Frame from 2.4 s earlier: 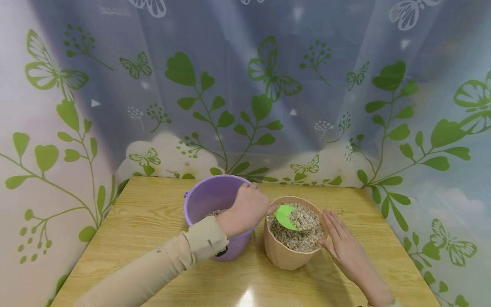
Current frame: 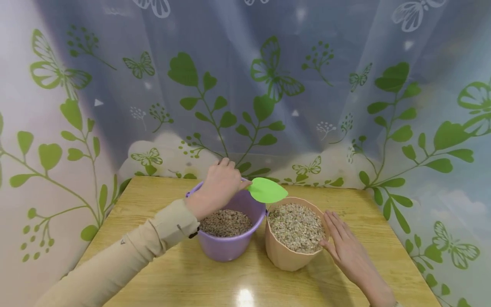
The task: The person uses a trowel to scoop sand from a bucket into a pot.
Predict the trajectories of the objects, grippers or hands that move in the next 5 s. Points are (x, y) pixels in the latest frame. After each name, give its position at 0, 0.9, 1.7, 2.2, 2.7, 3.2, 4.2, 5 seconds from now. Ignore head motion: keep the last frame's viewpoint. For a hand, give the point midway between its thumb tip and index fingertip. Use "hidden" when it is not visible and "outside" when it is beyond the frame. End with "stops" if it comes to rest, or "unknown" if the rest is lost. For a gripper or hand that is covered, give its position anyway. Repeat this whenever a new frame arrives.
green leaf-shaped trowel: (262, 189) (215, 206) (213, 225) (218, 225) (220, 225) (228, 219) (221, 203) (215, 205)
left hand: (242, 183) (202, 195) (207, 203) (213, 210) (215, 212) (219, 209) (203, 201) (197, 204)
right hand: (317, 223) (252, 210) (250, 211) (251, 211) (250, 211) (251, 211) stops

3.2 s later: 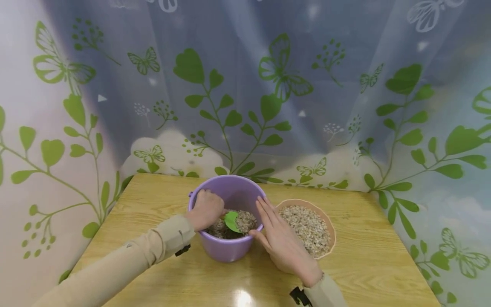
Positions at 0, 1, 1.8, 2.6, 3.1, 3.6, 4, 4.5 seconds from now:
green leaf-shaped trowel: (232, 220) (224, 204) (219, 206) (261, 199) (286, 205) (290, 209) (289, 207) (281, 209)
left hand: (222, 209) (207, 202) (201, 205) (240, 196) (267, 197) (277, 201) (275, 193) (270, 188)
right hand: (255, 212) (255, 212) (259, 212) (317, 223) (320, 227) stops

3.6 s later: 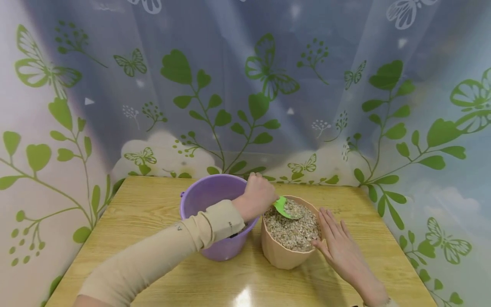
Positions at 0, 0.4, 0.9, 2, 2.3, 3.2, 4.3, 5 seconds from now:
green leaf-shaped trowel: (281, 206) (279, 204) (271, 206) (258, 196) (242, 192) (214, 205) (228, 213) (226, 218)
left hand: (268, 198) (265, 190) (260, 185) (238, 187) (223, 182) (201, 191) (223, 196) (215, 207)
right hand: (311, 222) (310, 222) (310, 222) (310, 222) (301, 220) unknown

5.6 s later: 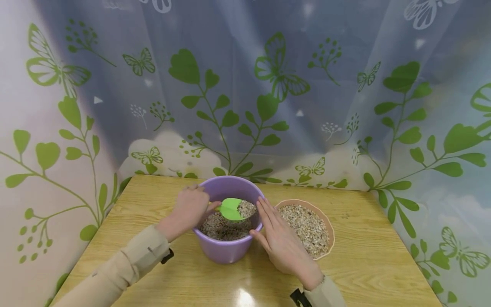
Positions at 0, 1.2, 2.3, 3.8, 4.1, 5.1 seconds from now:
green leaf-shaped trowel: (231, 208) (217, 203) (270, 199) (303, 221) (297, 225) (263, 195)
left hand: (214, 203) (198, 202) (248, 196) (292, 210) (286, 211) (243, 184)

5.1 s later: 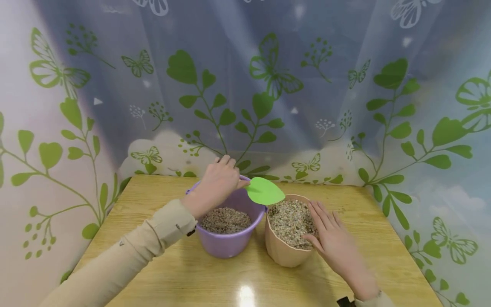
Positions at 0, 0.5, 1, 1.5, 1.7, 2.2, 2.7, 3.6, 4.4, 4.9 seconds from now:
green leaf-shaped trowel: (260, 190) (218, 194) (209, 213) (216, 214) (222, 213) (227, 213) (228, 216) (231, 210) (225, 205) (222, 204)
left hand: (241, 180) (205, 184) (201, 193) (207, 196) (212, 198) (217, 197) (221, 203) (215, 199) (206, 198) (203, 197)
right hand: (302, 216) (257, 210) (251, 210) stops

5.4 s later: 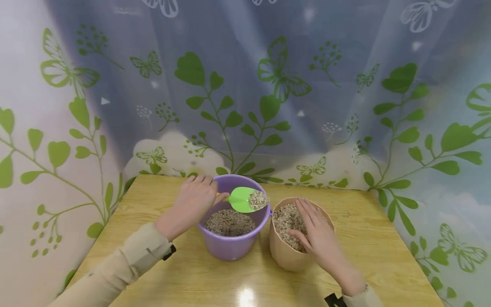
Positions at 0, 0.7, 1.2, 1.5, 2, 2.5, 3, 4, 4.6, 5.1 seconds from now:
green leaf-shaped trowel: (242, 200) (285, 210) (286, 218) (285, 217) (280, 205) (258, 198) (230, 198) (226, 214) (233, 218) (237, 214)
left hand: (222, 192) (265, 196) (271, 204) (273, 200) (267, 185) (240, 184) (214, 187) (219, 197) (227, 206) (223, 205)
right hand: (290, 212) (319, 226) (319, 226) (319, 226) (319, 226) (309, 220) (262, 211) unknown

